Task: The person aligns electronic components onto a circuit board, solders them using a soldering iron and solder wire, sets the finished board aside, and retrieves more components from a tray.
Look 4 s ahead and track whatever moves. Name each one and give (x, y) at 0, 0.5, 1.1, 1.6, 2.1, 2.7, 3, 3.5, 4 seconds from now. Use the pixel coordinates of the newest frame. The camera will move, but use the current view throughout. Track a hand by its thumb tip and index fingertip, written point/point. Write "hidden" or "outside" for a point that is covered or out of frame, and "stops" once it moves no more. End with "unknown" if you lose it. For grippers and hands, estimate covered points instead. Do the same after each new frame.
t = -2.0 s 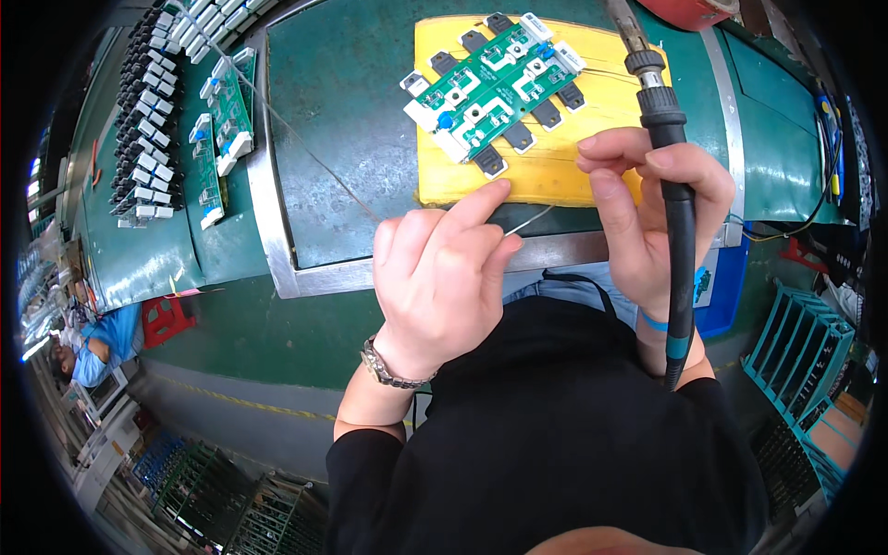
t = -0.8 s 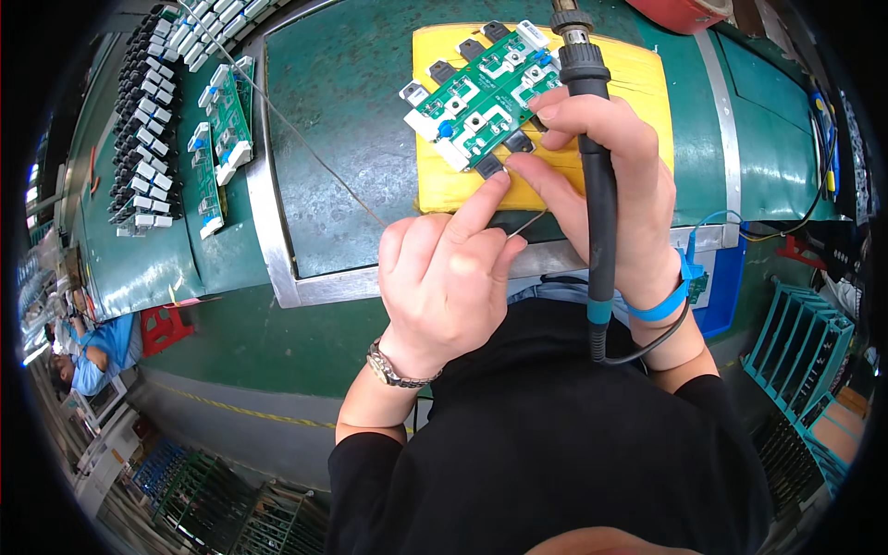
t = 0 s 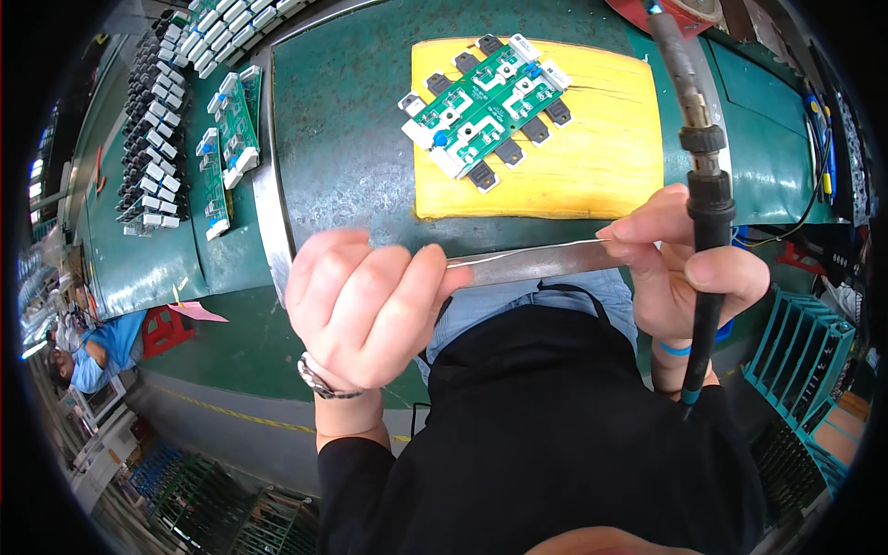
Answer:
soldering iron with black handle: (710, 208) (716, 156) (702, 153) (670, 178) (655, 175) (663, 175) (669, 174) (671, 160) (670, 160)
long silver solder wire: (275, 173) (286, 158) (308, 136) (317, 131) stops
left hand: (464, 262)/(434, 257) (400, 208)/(384, 217) (435, 197)/(413, 205) (459, 196)/(439, 203) (465, 193)/(445, 196) (467, 192)/(441, 188) (465, 190)/(442, 188) (466, 193)/(444, 191) (464, 194)/(441, 185)
right hand: (634, 264)/(669, 268) (751, 228)/(725, 142) (698, 185)/(726, 152) (668, 205)/(706, 179) (652, 203)/(680, 174) (656, 206)/(689, 174) (662, 199)/(702, 174) (687, 176)/(699, 149) (679, 175)/(701, 156)

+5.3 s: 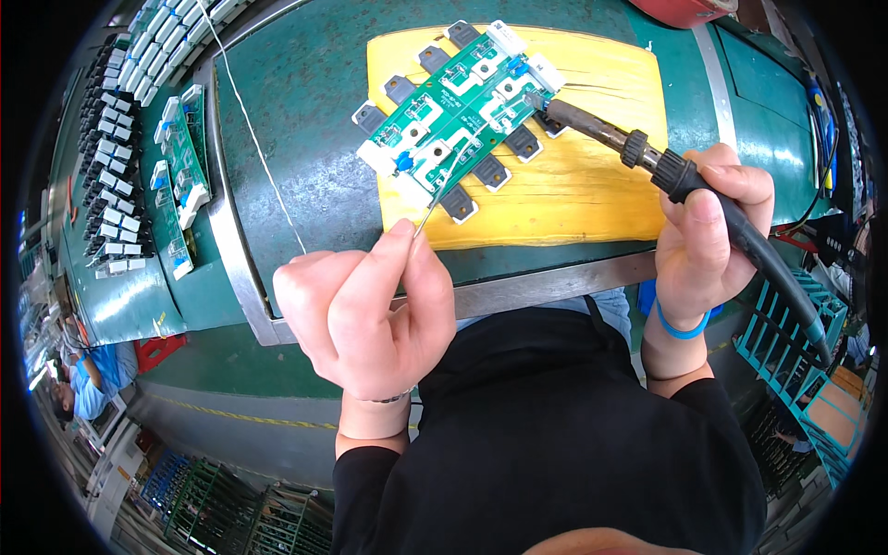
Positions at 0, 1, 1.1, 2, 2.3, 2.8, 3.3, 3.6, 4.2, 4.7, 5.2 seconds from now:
soldering iron with black handle: (677, 178) hidden hidden (680, 166) (686, 150) (716, 183) (669, 176) (668, 177) (673, 187) (660, 179) (696, 191)
long silver solder wire: (268, 169) (272, 164) (274, 157) (282, 144) (285, 143) (286, 172) (269, 178) (286, 167) (267, 174) (284, 163) (242, 205)
left hand: (394, 228)/(401, 223) (419, 228)/(418, 220) (421, 226)/(420, 217) (446, 205)/(443, 187) (442, 203)/(442, 189) (369, 251)/(365, 234) (399, 232)/(395, 216) (415, 225)/(413, 206) (390, 236)/(384, 227) (411, 230)/(406, 211) (350, 267)/(344, 248)

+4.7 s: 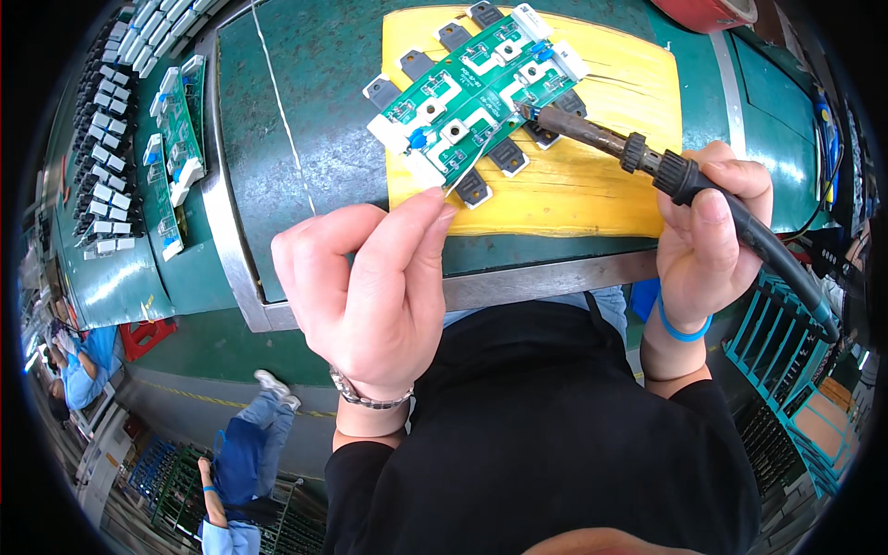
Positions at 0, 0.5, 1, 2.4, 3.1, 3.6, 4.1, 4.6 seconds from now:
soldering iron with black handle: (679, 178) (713, 193) (667, 187) hidden (655, 197) (654, 199) (644, 211) (638, 209)
long silver solder wire: (289, 136) (240, 178) (270, 159) (280, 152) (279, 164) stops
left hand: (420, 214)/(418, 193) (353, 250)/(350, 230) (388, 229)/(389, 213) (396, 234)/(407, 215) (399, 230)/(405, 217) (394, 229)/(399, 217) (388, 234)/(396, 225) (393, 237)/(402, 226)
right hand: (707, 197)/(707, 156) (733, 216)/(736, 169) (696, 208)/(695, 160) unknown

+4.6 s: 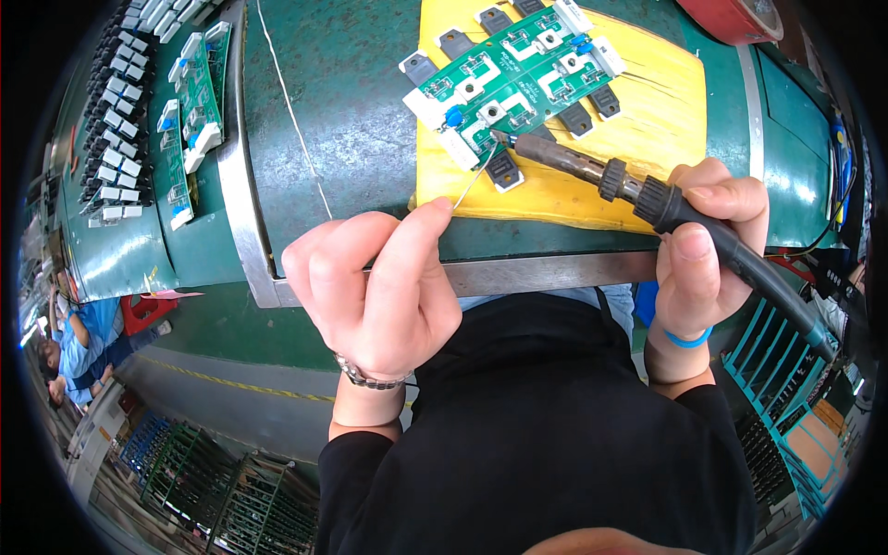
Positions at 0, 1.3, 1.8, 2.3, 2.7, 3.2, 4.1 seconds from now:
soldering iron with black handle: (662, 205) (660, 209) (662, 211) (662, 211) (680, 212) (653, 210) (710, 215)
long silver solder wire: (300, 136) (394, 129) (298, 157) (296, 147) (303, 156) (315, 154) (322, 153)
left hand: (414, 216)/(425, 205) (480, 247)/(491, 231) (434, 233)/(447, 224) (432, 215)/(451, 199) (435, 221)/(451, 215) (434, 226)/(464, 211) (443, 224)/(462, 214)
right hand: (670, 239)/(698, 196) (673, 239)/(697, 197) (673, 239)/(697, 198) (674, 240)/(698, 198) (694, 246)/(713, 199) (662, 243)/(691, 199) (726, 256)/(735, 196)

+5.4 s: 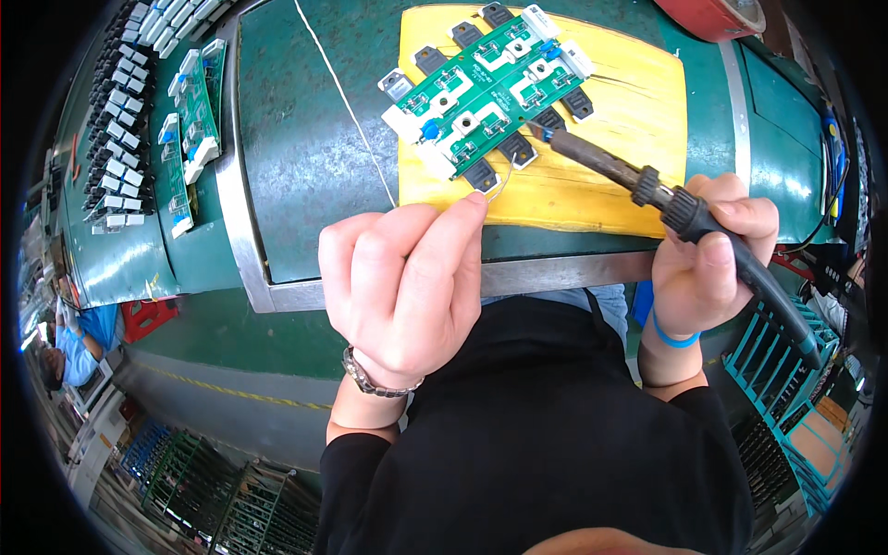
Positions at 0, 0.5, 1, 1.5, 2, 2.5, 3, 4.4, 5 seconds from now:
soldering iron with black handle: (688, 216) (659, 199) (672, 200) (664, 189) (736, 184) (654, 42) (627, 20) (834, 152) (832, 201)
long silver solder wire: (355, 122) (460, 114) (456, 114) (453, 114) (448, 114) (451, 116) (451, 116) (228, 100) (228, 100)
left hand: (456, 213)/(471, 198) (492, 232)/(510, 230) unknown
right hand: (709, 246)/(726, 206) (668, 224)/(691, 192) (680, 223)/(695, 184) (687, 217)/(692, 174) (754, 222)/(757, 166) (719, 69)/(690, 16) (670, 33)/(648, 15) (856, 180)/(842, 135) (847, 219)/(838, 189)

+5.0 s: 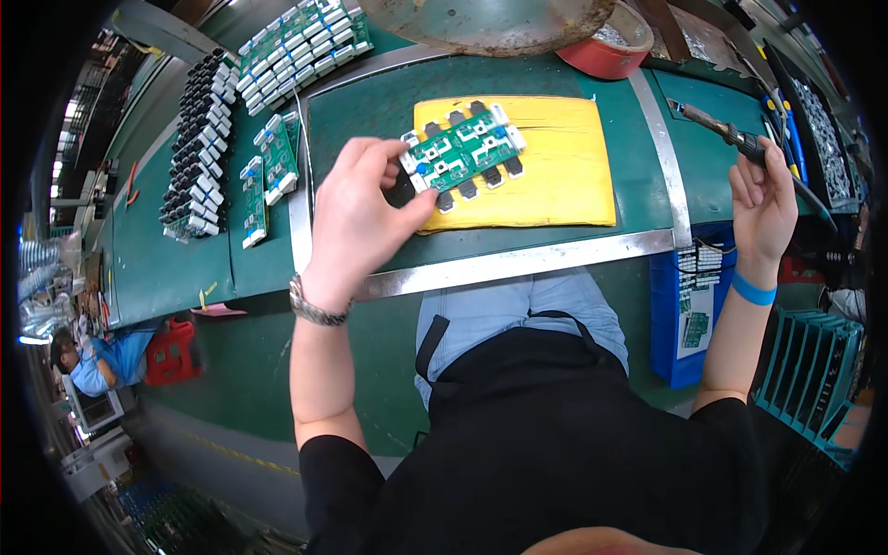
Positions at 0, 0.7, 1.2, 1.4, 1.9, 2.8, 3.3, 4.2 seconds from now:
green circuit board with black transistors: (463, 151) (470, 171) (460, 188) (462, 192) (184, 187) (191, 244) hidden hidden
soldering iron with black handle: (753, 148) (734, 153) (742, 105) (736, 102) (721, 95) stops
left hand: (427, 193)/(407, 151) (421, 136)/(423, 110) (410, 160)/(405, 149) (413, 181)/(412, 157) (162, 229)/(155, 214) (187, 255)/(162, 241) (281, 199)/(272, 182) (363, 234)/(368, 215)
right hand: (774, 154)/(756, 136) (754, 154)/(737, 138) (762, 129)/(750, 105) (751, 102)/(740, 86) (742, 103)/(723, 94) (693, 148)/(689, 130) (705, 168)/(697, 152) (853, 313)/(841, 275)

